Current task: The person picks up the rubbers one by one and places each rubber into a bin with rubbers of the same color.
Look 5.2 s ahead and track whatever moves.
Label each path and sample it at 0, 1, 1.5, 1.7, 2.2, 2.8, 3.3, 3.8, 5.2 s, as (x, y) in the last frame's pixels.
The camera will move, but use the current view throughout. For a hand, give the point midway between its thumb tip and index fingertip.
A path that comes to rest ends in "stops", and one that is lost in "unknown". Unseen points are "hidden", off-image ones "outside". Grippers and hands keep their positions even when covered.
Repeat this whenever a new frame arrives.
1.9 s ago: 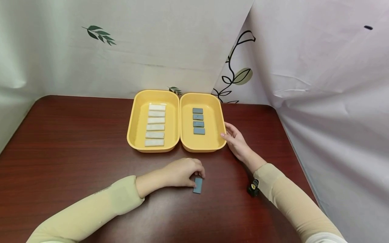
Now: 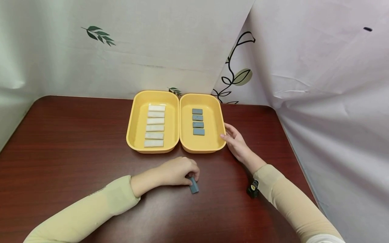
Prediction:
gray-blue rectangular rubber: (193, 186) (194, 187) (193, 189) (194, 189) (202, 175) (206, 157) (204, 146) (204, 139) (201, 141)
left hand: (190, 186) (193, 191) (190, 192) (192, 191) (200, 177) (204, 158) (202, 147) (202, 139) (200, 140)

